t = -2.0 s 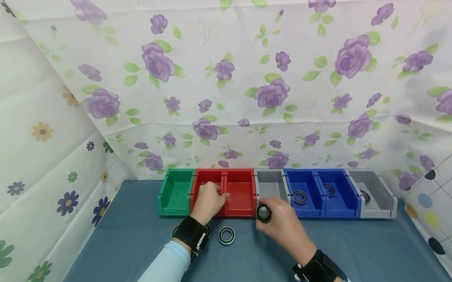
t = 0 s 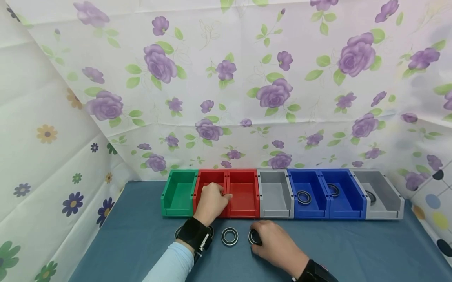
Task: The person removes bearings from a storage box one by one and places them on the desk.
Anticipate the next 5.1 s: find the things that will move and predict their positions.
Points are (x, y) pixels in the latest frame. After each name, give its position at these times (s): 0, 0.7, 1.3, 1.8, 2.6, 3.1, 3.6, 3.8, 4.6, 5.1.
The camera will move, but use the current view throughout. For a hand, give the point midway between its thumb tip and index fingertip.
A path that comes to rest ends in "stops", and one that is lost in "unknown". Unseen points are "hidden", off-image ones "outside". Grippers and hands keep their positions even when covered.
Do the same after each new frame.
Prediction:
black and steel ball bearing: (304, 197) (304, 197) (304, 197) (304, 197) hidden hidden (302, 197) (302, 194) (304, 184) (298, 191)
right hand: (248, 235) (274, 190) (290, 183) (292, 189) (294, 193) (293, 196) (294, 195) (293, 192) (294, 182) (288, 188)

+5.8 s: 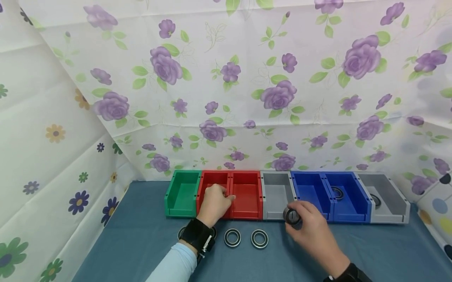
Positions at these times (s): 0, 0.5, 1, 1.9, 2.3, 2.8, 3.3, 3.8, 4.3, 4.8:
black and steel ball bearing: (292, 216) (288, 234) (285, 241) stops
right hand: (283, 214) (277, 232) (275, 240) (274, 231) (291, 200) (328, 181) (330, 186) (328, 193) stops

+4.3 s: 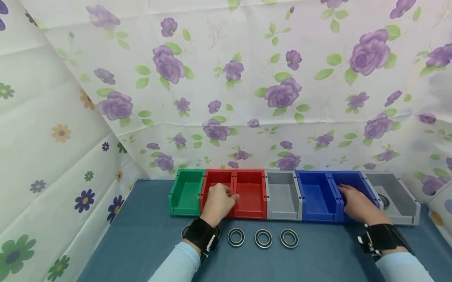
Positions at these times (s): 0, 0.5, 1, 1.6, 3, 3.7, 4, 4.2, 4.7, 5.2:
black and steel ball bearing: (345, 198) (345, 199) (345, 200) (349, 199) (334, 204) (319, 229) (316, 235) (314, 237) stops
right hand: (336, 194) (336, 193) (337, 195) (338, 197) (321, 201) (306, 226) (303, 233) (301, 235) stops

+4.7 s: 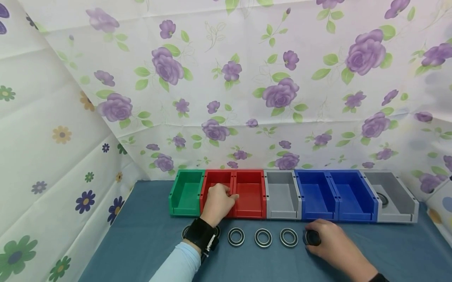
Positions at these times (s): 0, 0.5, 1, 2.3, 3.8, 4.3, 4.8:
right hand: (300, 236) (299, 235) (302, 225) (379, 189) unknown

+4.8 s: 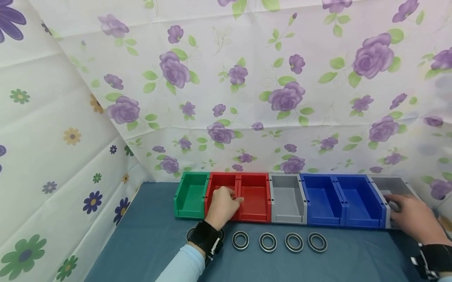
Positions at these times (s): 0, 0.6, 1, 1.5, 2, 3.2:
black and steel ball bearing: (395, 205) (401, 198) (390, 196) (375, 206) (363, 223) hidden
right hand: (382, 203) (385, 196) (375, 193) (360, 204) (348, 220) unknown

